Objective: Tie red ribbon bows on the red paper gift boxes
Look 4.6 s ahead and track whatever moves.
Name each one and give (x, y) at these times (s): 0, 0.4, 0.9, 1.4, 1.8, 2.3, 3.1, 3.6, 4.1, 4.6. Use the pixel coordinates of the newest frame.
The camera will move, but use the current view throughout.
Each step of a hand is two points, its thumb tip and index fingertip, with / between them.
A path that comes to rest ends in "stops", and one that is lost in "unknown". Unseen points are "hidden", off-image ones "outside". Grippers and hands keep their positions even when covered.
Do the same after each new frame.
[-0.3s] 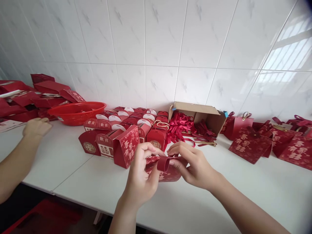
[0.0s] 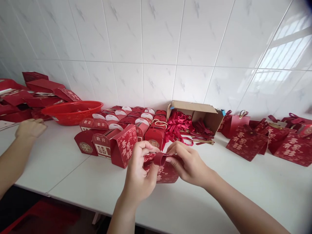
red floral gift box with red strap: (164, 169) (166, 168) (165, 167) (168, 171) (166, 177) (169, 177) (225, 135) (238, 140) (250, 143) (250, 143)
red satin ribbon: hidden hidden hidden hidden hidden hidden (198, 143) (198, 143) (196, 143) (172, 161)
left hand: (159, 158)/(152, 151) (158, 153)/(153, 147) (162, 152)/(156, 145) (167, 156)/(161, 142) (166, 156)/(161, 146) (169, 156)/(163, 146) (184, 155)/(177, 141) (179, 154)/(174, 141) (165, 149)/(158, 137) (144, 143)/(139, 139)
right hand: (169, 159)/(171, 162) (167, 155)/(170, 157) (168, 153)/(170, 154) (170, 156)/(176, 156) (167, 157)/(169, 153) (181, 175)/(177, 154) (262, 152)/(263, 149) unknown

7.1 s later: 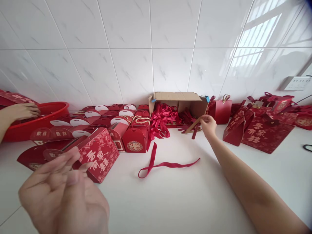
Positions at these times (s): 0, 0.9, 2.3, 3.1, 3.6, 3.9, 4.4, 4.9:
red floral gift box: (96, 155) (96, 155) (96, 155) (96, 155) (96, 155) (96, 155) (93, 160) (141, 183)
gold handle strap: (194, 125) (146, 170) (145, 197) (153, 183) (160, 175) (155, 180) (143, 201) (136, 188)
left hand: (89, 165)/(73, 162) (147, 169)/(149, 170) (153, 176)/(156, 179) (149, 174)/(151, 170) (153, 169)/(156, 167) (151, 172)/(154, 175) (92, 151)/(67, 141) (135, 161)/(136, 151)
right hand: (200, 119)/(200, 118) (156, 176)/(143, 175) (158, 187)/(153, 194) (155, 182)/(147, 185) (159, 177)/(154, 180) (158, 178)/(150, 182) (155, 189)/(146, 197) (142, 169)/(141, 170)

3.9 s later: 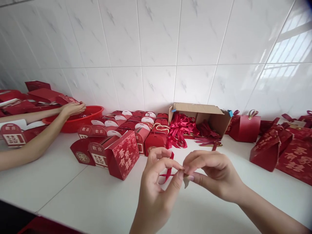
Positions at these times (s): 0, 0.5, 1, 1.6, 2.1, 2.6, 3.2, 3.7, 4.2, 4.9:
red floral gift box: (123, 155) (125, 155) (168, 182) (171, 182) (171, 182) (175, 183) (182, 172) (185, 163) (175, 191) (184, 180)
gold handle strap: (186, 179) (180, 194) (164, 185) (171, 186) (171, 186) (172, 187) (179, 172) (160, 169) outside (166, 222)
left hand: (182, 172)/(184, 176) (126, 147)/(110, 136) (162, 161)/(162, 153) (166, 163)/(164, 155) (165, 163)/(164, 157) (171, 170)/(169, 168) (173, 174)/(164, 151) (149, 170)/(151, 171) unknown
right hand: (188, 179)/(185, 179) (187, 187)/(186, 189) (169, 169)/(169, 171) (175, 170)/(174, 171) (174, 172)/(174, 171) (176, 167)/(177, 158) (187, 166)/(187, 166) (194, 168)/(191, 169) (198, 212)/(187, 225) (195, 198)/(184, 210)

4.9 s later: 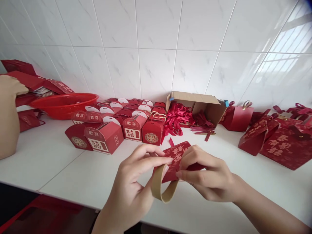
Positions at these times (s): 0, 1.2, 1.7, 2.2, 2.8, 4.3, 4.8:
red floral gift box: (178, 161) (176, 157) (177, 159) (178, 161) (182, 158) (166, 184) (158, 213)
gold handle strap: (162, 192) (169, 190) (172, 191) (169, 186) (166, 190) (161, 165) (162, 169)
left hand: (162, 170)/(174, 163) (170, 178)/(181, 173) (170, 183)/(182, 177) (175, 178)/(184, 174) (176, 180)/(186, 180) (166, 165)/(160, 151) (173, 175)/(173, 177)
right hand: (188, 173)/(178, 182) (190, 173)/(179, 181) (190, 173)/(179, 182) (192, 171)/(182, 176) (189, 176)/(191, 169) (173, 169)/(169, 167) (170, 183)/(170, 184)

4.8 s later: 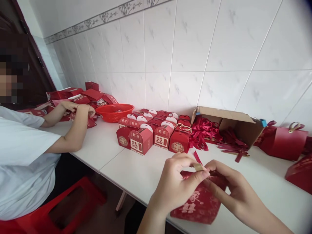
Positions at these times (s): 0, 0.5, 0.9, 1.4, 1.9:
red floral gift box: (196, 198) (199, 211) (202, 197) (295, 144) (282, 154)
gold handle strap: (198, 167) (210, 178) (209, 169) outside (293, 138)
left hand: (210, 172)/(209, 175) (222, 181)/(214, 181) (209, 175)/(204, 173) (192, 153)/(186, 145) (188, 153)/(182, 148)
right hand: (205, 180)/(204, 182) (205, 185)/(206, 191) (204, 211)/(200, 182) (290, 150)/(299, 152) (273, 162)/(270, 168)

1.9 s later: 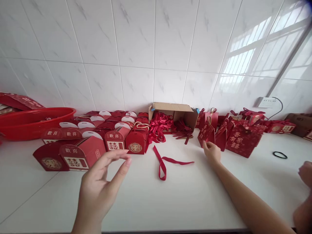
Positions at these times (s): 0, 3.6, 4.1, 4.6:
gold handle strap: (210, 121) (199, 117) stops
left hand: (130, 159)/(125, 154) (39, 151)/(34, 151) unknown

